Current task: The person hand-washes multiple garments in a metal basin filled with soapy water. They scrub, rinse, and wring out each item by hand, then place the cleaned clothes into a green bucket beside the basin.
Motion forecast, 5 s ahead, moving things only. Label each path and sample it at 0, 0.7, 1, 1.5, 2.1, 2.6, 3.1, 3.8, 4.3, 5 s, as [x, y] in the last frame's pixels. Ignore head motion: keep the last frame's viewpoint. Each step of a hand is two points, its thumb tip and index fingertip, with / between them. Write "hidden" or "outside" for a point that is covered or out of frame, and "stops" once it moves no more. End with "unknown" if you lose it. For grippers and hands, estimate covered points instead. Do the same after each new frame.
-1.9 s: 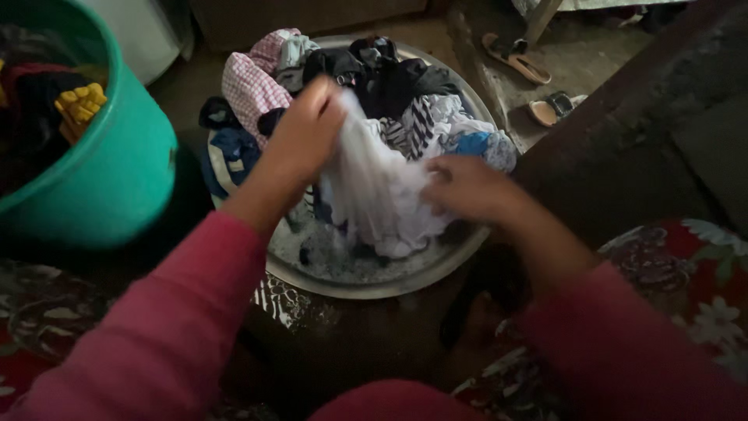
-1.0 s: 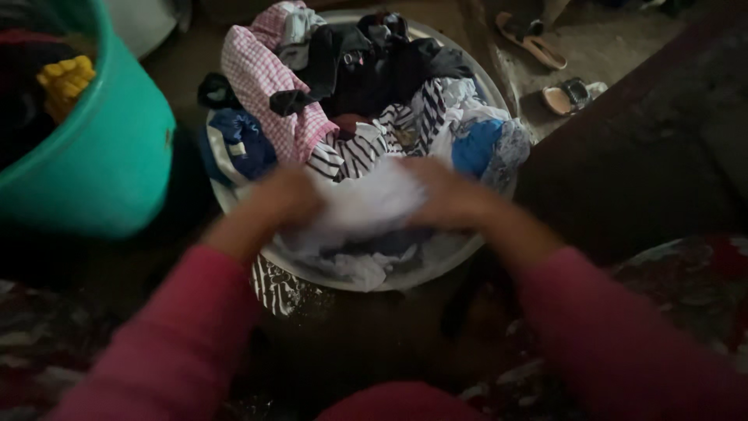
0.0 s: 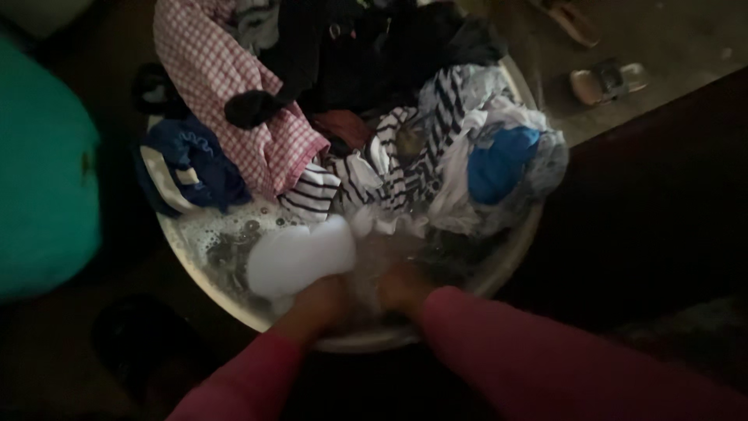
white garment: [318, 257] [367, 269] [302, 244] [391, 296] [390, 264] [363, 237] [434, 269] [346, 232] [365, 226] [315, 259]
left hand: [360, 311]/[349, 291] [435, 236]/[400, 252] [62, 59]/[152, 48] [340, 174]/[371, 170] [383, 179]/[387, 176] [306, 261]/[308, 231] [359, 257]/[346, 259] [377, 181]/[409, 176] [358, 215]/[373, 202] [388, 259]/[374, 229]
right hand: [382, 324]/[362, 271] [371, 316]/[366, 241] [346, 279]/[370, 185] [375, 187]/[410, 165] [429, 198]/[458, 203] [365, 309]/[363, 285] [643, 117]/[557, 98] [341, 231]/[359, 210] [375, 223]/[388, 217] [353, 195]/[315, 206]

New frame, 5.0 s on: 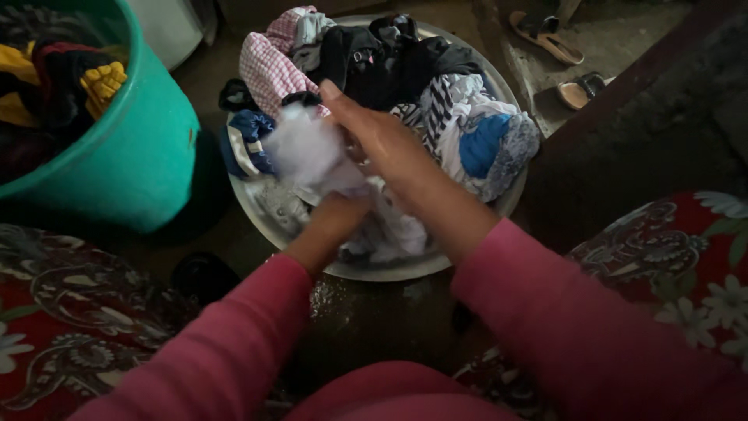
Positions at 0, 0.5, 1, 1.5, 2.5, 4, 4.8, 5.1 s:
white garment: [333, 175] [357, 170] [353, 180] [340, 170] [364, 191] [367, 170] [348, 177] [353, 186]
left hand: [382, 185]/[376, 175] [342, 125]/[355, 137] [290, 132]/[314, 131] [366, 121]/[380, 123] [309, 153]/[321, 159] [307, 94]/[326, 107] [295, 117]/[298, 139] [282, 146]/[295, 161]
right hand: [352, 112]/[333, 132] [383, 222]/[376, 187] [405, 161]/[396, 165] [332, 147]/[342, 142] [386, 207]/[383, 190] [426, 141]/[417, 146] [360, 231]/[372, 193] [375, 173]/[368, 161]

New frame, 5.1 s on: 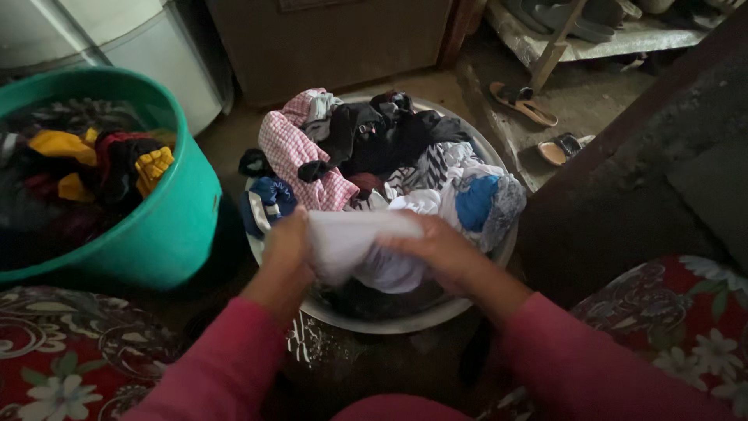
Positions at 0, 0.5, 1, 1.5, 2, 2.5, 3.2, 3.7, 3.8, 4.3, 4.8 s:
white garment: [362, 246] [364, 250] [387, 265] [382, 270] [388, 247] [393, 231] [378, 255] [366, 250] [361, 257] [364, 268] [367, 266]
left hand: [297, 211]/[308, 222] [367, 228]/[388, 221] [387, 240]/[385, 238] [374, 213]/[364, 224] [374, 252]/[380, 249] [376, 267]/[375, 257] [351, 285]/[339, 271] [362, 299]/[348, 295] [362, 310]/[346, 305] [359, 327]/[357, 318] [362, 311]/[356, 308]
right hand: [384, 238]/[376, 225] [353, 205]/[358, 222] [400, 234]/[412, 227] [382, 246]/[383, 237] [397, 190]/[406, 191] [435, 124]/[434, 122] [423, 219]/[418, 219] [373, 271]/[364, 242] [373, 281]/[363, 245] [378, 279]/[351, 243] [369, 284]/[357, 252]

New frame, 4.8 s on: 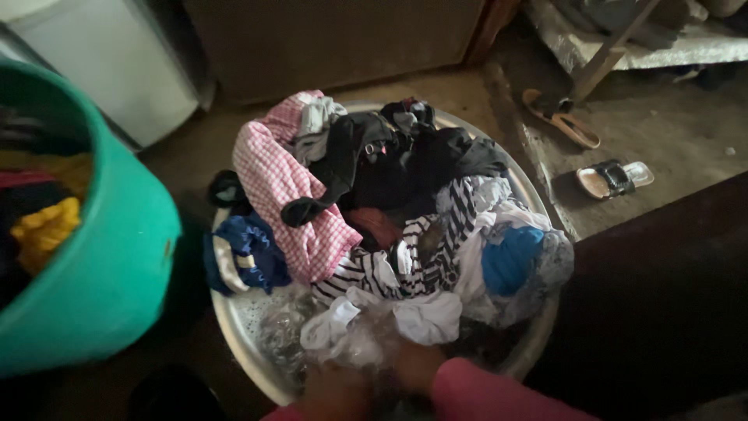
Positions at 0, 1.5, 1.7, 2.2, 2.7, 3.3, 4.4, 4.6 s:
white garment: [374, 330] [432, 406] [483, 326] [451, 347] [399, 326] [417, 349] [386, 396] [388, 391]
left hand: [366, 388]/[358, 379] outside/[374, 262] outside/[342, 282] [448, 331]/[431, 253] [310, 248]/[373, 232] [301, 275]/[368, 262] [348, 296]/[399, 297] [380, 266]/[415, 289]
right hand: [377, 361]/[363, 313] [444, 308]/[415, 306] [743, 110]/[603, 95] [521, 303]/[485, 308] [461, 311]/[423, 314] [520, 284]/[443, 272] [429, 347]/[421, 328] outside/[390, 400]

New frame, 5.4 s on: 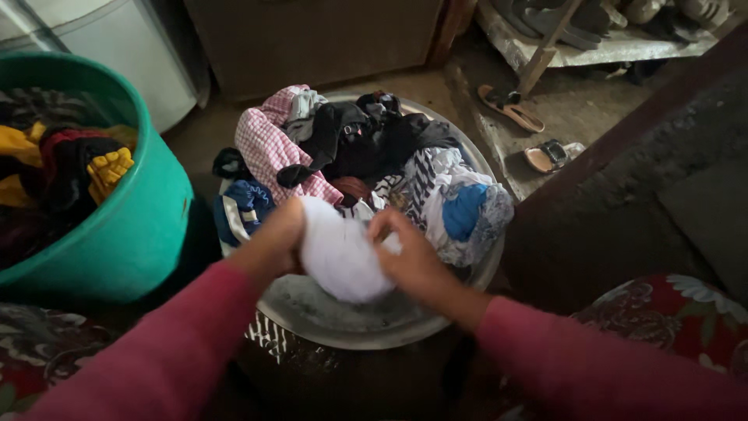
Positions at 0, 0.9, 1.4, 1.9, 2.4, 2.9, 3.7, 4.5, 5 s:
white garment: [345, 255] [320, 265] [155, 106] [29, 141] [72, 176] stops
black-and-white striped garment: [372, 205] [362, 276] [313, 302] [256, 340] [251, 360] [254, 411] [259, 405] [297, 252] [347, 233]
left hand: [320, 205]/[341, 213] [257, 242]/[274, 236] outside/[33, 80] outside [294, 238]/[311, 209] [327, 245]/[342, 241] [369, 191]/[381, 182] [205, 192]/[205, 176] [212, 212]/[219, 171]
right hand: [372, 252]/[370, 239] [369, 309]/[377, 297] [359, 293]/[359, 284] [334, 298]/[337, 287] [343, 255]/[348, 255] [389, 253]/[386, 261] [375, 248]/[369, 260] [527, 110]/[466, 127] [549, 94]/[550, 69]

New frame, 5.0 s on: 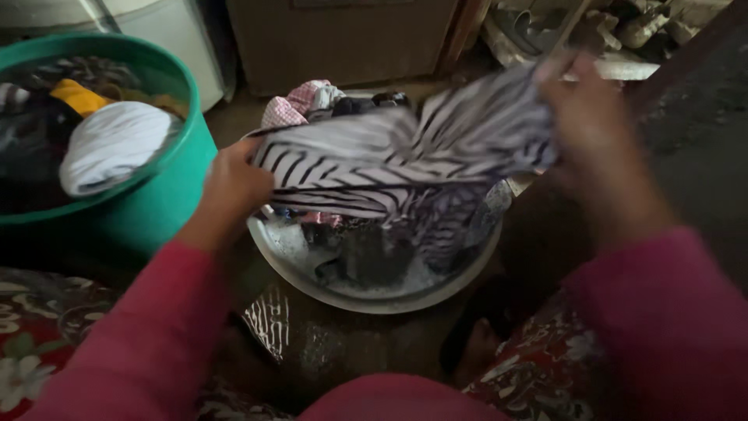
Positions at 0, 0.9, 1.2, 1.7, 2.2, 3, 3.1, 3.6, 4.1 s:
black-and-white striped garment: [403, 158] [368, 269] [366, 274] [366, 263] [390, 238] [387, 226] [385, 231] [378, 236] [379, 234]
left hand: [264, 172]/[270, 140] [365, 297]/[349, 283] [370, 297]/[348, 284] [349, 258]/[356, 257] [413, 237]/[404, 243] [362, 159]/[378, 167] [349, 168]/[370, 179] [376, 199]/[394, 210] [349, 174]/[375, 189]
right hand: [546, 85]/[547, 68] [365, 288]/[362, 240] [374, 301]/[372, 280] [384, 261]/[378, 253] [389, 205]/[376, 193] [434, 183]/[402, 194] [434, 175]/[405, 189] [384, 183]/[388, 177] [422, 220]/[421, 222]

